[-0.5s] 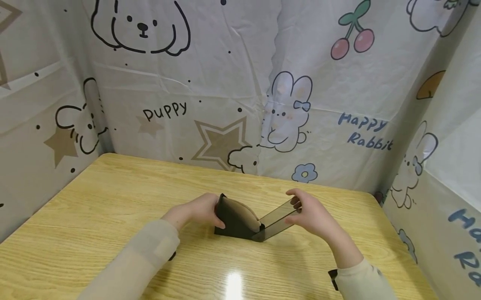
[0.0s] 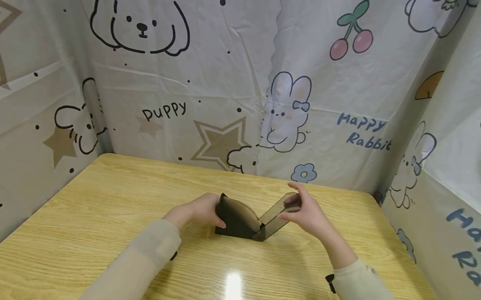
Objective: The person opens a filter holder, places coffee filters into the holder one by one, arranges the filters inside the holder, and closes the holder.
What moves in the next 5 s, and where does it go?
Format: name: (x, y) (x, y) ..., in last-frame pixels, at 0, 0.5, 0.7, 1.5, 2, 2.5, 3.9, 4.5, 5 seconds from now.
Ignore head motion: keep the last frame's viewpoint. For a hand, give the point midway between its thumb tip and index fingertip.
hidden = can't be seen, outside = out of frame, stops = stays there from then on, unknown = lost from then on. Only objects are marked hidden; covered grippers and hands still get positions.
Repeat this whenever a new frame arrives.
left hand: (223, 219) (223, 219) (223, 219) (225, 213) (230, 211) (232, 211) stops
right hand: (276, 197) (264, 203) (259, 205) (260, 204) (259, 203) (256, 205) (249, 210) stops

